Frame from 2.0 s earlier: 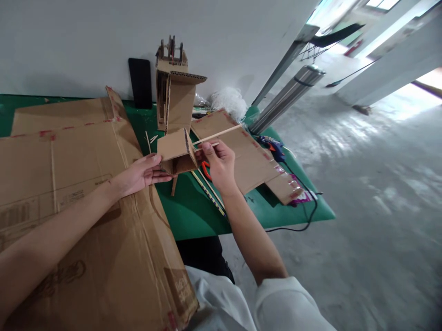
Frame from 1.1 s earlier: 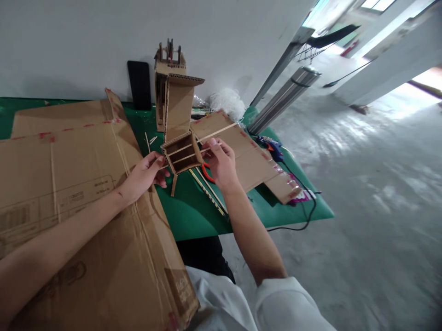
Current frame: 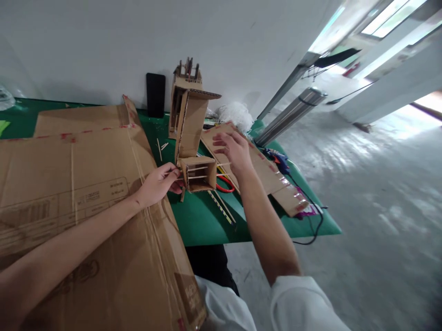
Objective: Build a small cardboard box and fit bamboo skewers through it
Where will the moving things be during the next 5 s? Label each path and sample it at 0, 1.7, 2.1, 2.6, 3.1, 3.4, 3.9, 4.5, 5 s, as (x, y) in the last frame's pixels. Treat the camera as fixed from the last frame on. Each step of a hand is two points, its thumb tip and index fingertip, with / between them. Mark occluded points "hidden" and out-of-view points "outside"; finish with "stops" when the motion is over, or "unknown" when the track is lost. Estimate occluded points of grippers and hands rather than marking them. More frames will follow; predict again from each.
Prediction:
small cardboard box with skewers through it: (198, 174) (210, 173) (212, 179) (212, 179) (213, 180) (213, 180) (205, 179) (211, 180) (211, 180)
tall cardboard frame with discs on top: (180, 97) (180, 97) (189, 99) (189, 100) (189, 100) (188, 100) (184, 93) (228, 95) (239, 104)
folded cardboard channel with end flaps: (193, 123) (215, 95) (191, 116) stops
left hand: (184, 171)/(178, 177) (189, 176)/(181, 185) (188, 178)/(181, 185) (190, 177)/(181, 185) (190, 177)/(181, 185) (190, 177)/(181, 185) (185, 180)/(182, 186) (164, 157)/(158, 167) (164, 153)/(161, 165)
right hand: (220, 133)/(217, 137) (222, 98)/(220, 100) (189, 103)/(194, 104) (193, 107)/(193, 104) (192, 109)/(192, 105) (192, 109)/(192, 105) (192, 100)/(189, 101) (209, 107)/(210, 106) (220, 118)/(214, 112)

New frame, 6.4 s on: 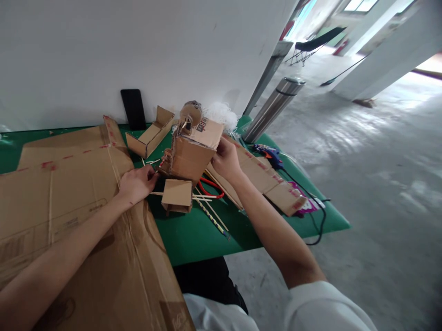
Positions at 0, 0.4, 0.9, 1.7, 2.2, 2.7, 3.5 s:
tall cardboard frame with discs on top: (193, 147) (188, 149) (189, 149) (174, 151) (179, 151) stops
right hand: (202, 146)/(198, 144) (198, 150)/(196, 151) (200, 148)/(198, 151) (189, 155)/(191, 162) (190, 160)/(192, 166) (189, 168)/(192, 173) (190, 172)/(191, 176)

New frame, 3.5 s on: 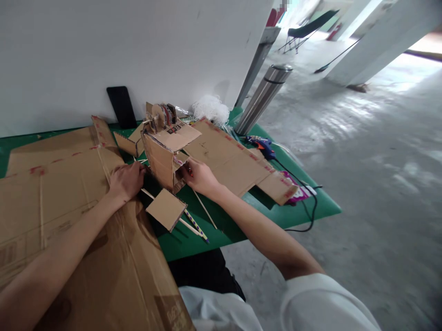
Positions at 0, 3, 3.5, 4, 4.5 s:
right hand: (181, 168)/(183, 172) (174, 178)/(176, 174) (173, 180)/(175, 166) (178, 175)/(178, 163) (179, 176)/(178, 170)

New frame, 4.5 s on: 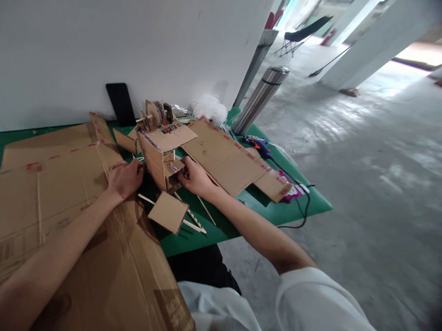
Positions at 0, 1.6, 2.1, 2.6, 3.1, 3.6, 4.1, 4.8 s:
small cardboard box with skewers through it: (168, 212) (168, 212) (168, 212) (168, 212) (168, 212) (168, 207) (167, 204) (166, 200)
tall cardboard frame with discs on top: (164, 146) (155, 167) (167, 151) (180, 139) (192, 131) (190, 131) (193, 132) (171, 136)
right hand: (179, 173)/(177, 167) (180, 176)/(175, 171) (182, 171)/(179, 164) (191, 159)/(193, 160) (198, 152)/(203, 158) (198, 153)/(203, 158) (198, 154)/(200, 156) (187, 159)/(187, 165)

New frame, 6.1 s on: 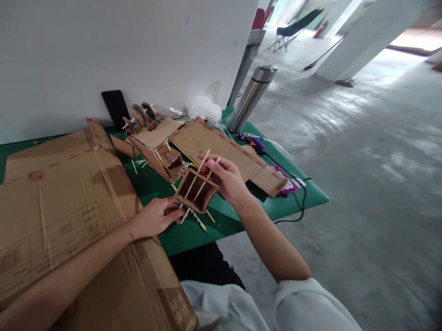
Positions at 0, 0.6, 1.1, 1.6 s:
small cardboard box with skewers through it: (197, 190) (192, 190) (190, 192) (191, 199)
left hand: (184, 211)/(183, 216) (180, 210)/(182, 217) (186, 216)/(183, 217) (182, 224)/(175, 227)
right hand: (208, 161)/(201, 160) (205, 157)/(193, 161) (203, 150)/(192, 167) (188, 153)/(186, 179)

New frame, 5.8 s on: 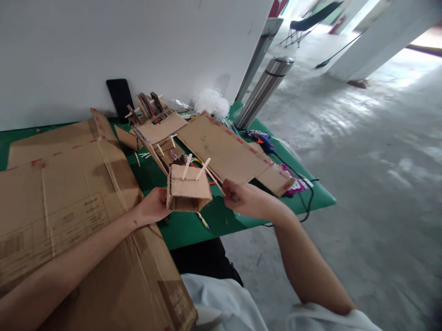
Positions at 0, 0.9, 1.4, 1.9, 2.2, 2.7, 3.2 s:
small cardboard box with skewers through it: hidden (187, 202) (161, 200) (156, 198) stops
long bamboo skewer: (213, 178) (196, 218) (175, 213) (229, 173) (227, 182) stops
right hand: (225, 199)/(224, 199) (195, 227)/(193, 181) (181, 229)/(174, 174) (226, 162)/(211, 172) (218, 175)/(208, 182) (214, 191)/(214, 190) (214, 190)/(213, 188)

